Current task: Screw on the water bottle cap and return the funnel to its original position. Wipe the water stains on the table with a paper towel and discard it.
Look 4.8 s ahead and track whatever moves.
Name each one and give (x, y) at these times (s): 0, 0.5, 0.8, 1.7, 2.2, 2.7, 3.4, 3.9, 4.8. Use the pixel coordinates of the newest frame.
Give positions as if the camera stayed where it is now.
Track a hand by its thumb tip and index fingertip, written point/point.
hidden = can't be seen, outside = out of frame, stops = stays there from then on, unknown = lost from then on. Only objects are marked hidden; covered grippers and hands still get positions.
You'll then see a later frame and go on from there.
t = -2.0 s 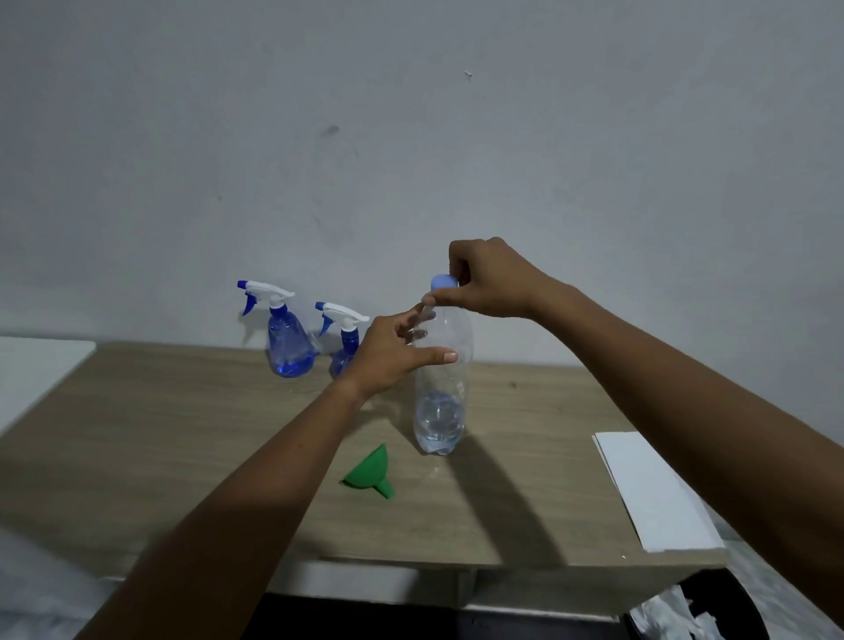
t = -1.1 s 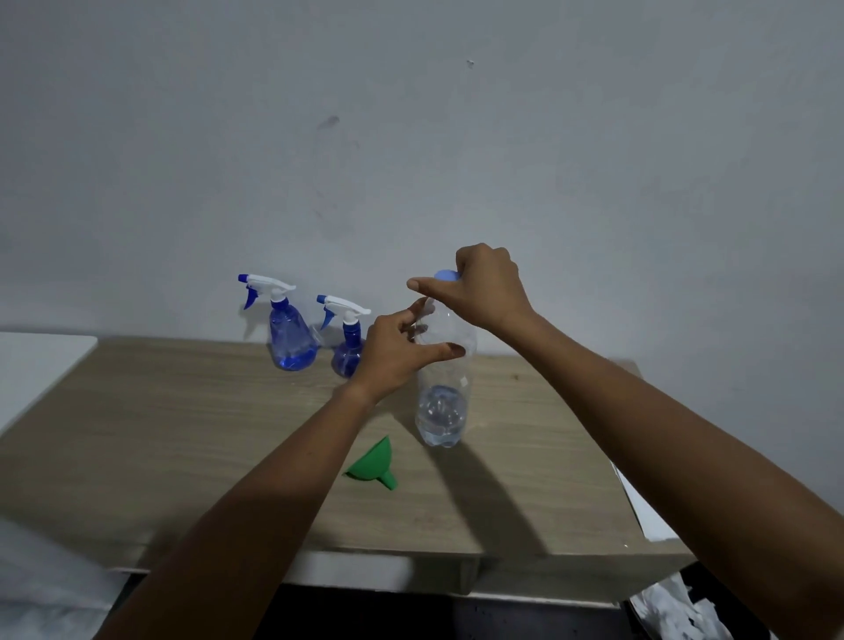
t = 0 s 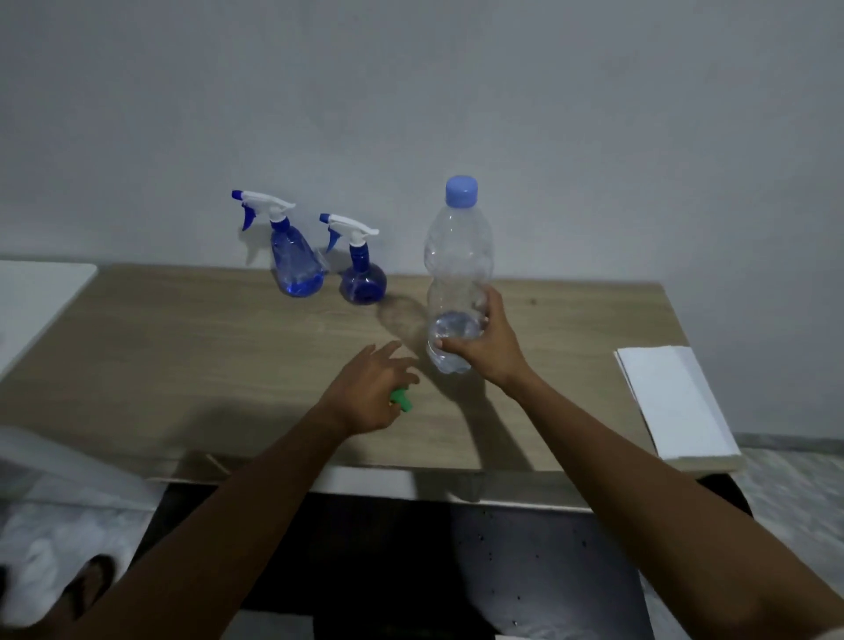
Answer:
clear plastic water bottle: (459, 280) (470, 266) (478, 213) (461, 201) (460, 208) stops
blue bottle cap: (462, 191) (481, 180) (489, 125) (465, 123) stops
green funnel: (398, 397) (387, 343) (411, 287) stops
white paper towel sheet: (678, 401) (678, 401) (678, 401) (678, 401) (678, 401) (668, 399) (680, 402) (684, 396) (755, 357)
left hand: (399, 408)/(419, 380) (396, 350)/(402, 340) (408, 276)/(402, 264) (411, 278)/(401, 256) (596, 377)/(597, 359) (675, 437)/(658, 390) (666, 442)/(644, 382) stops
right hand: (435, 344)/(473, 284) (443, 331)/(478, 291) (451, 282)/(485, 243) (439, 283)/(474, 247) (638, 369)/(646, 360) (726, 420)/(706, 425) (741, 408)/(734, 403) (735, 419)/(730, 393) (807, 368)/(808, 357)

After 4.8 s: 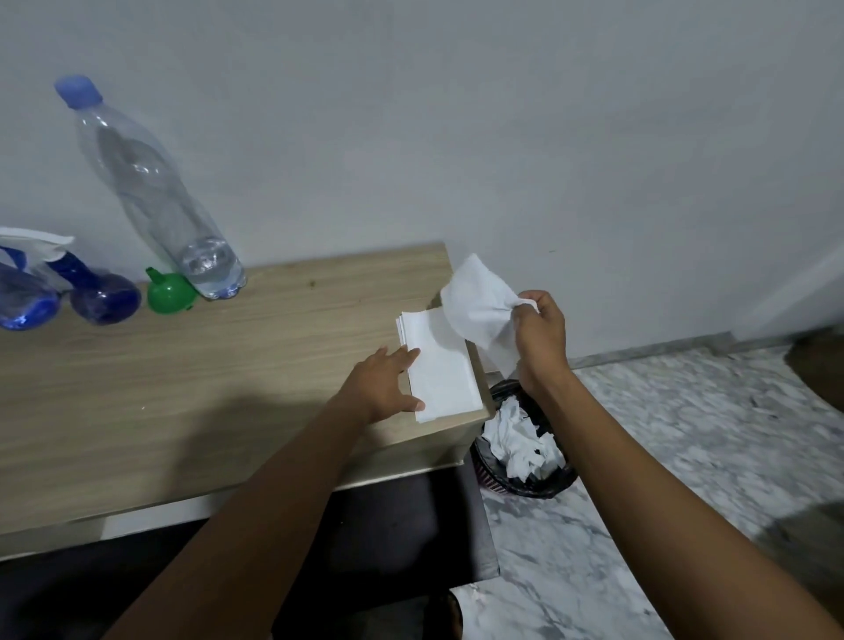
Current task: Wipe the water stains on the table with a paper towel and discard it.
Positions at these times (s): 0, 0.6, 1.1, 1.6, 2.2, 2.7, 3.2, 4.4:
white paper towel sheet: (484, 307) (470, 362) (454, 351) (198, 394) outside outside outside outside
left hand: (422, 403)/(414, 345) (421, 404)/(414, 349) (402, 400)/(394, 356) (159, 458)/(156, 413) outside outside outside outside
right hand: (518, 311)/(514, 301) (498, 361)/(500, 380) (459, 328)/(451, 337) (220, 391)/(212, 380) (18, 364)/(16, 355) (4, 413)/(14, 398) (3, 454)/(32, 457) outside/(18, 385)

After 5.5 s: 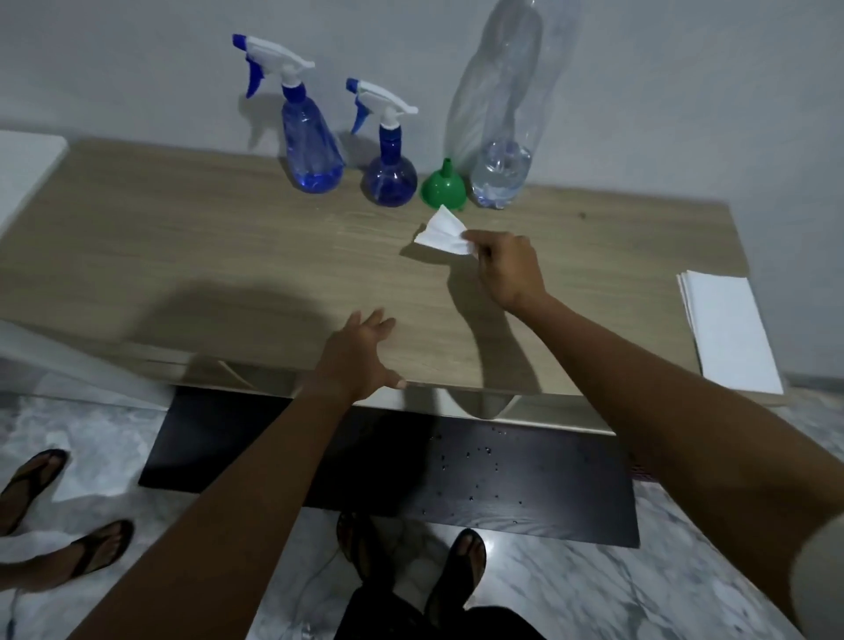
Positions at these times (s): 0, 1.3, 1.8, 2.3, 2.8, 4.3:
white paper towel sheet: (448, 234) (459, 369) (448, 284) (342, 254) (281, 315) (792, 379)
left hand: (406, 383)/(389, 313) (405, 387)/(386, 318) (388, 380)/(364, 321) (285, 367)/(264, 307) (282, 378)/(248, 320) (702, 394)/(681, 355)
right hand: (484, 254)/(464, 240) (499, 386)/(471, 372) (483, 308)/(470, 291) (349, 286)/(363, 266) (308, 335)/(302, 312) (823, 410)/(807, 388)

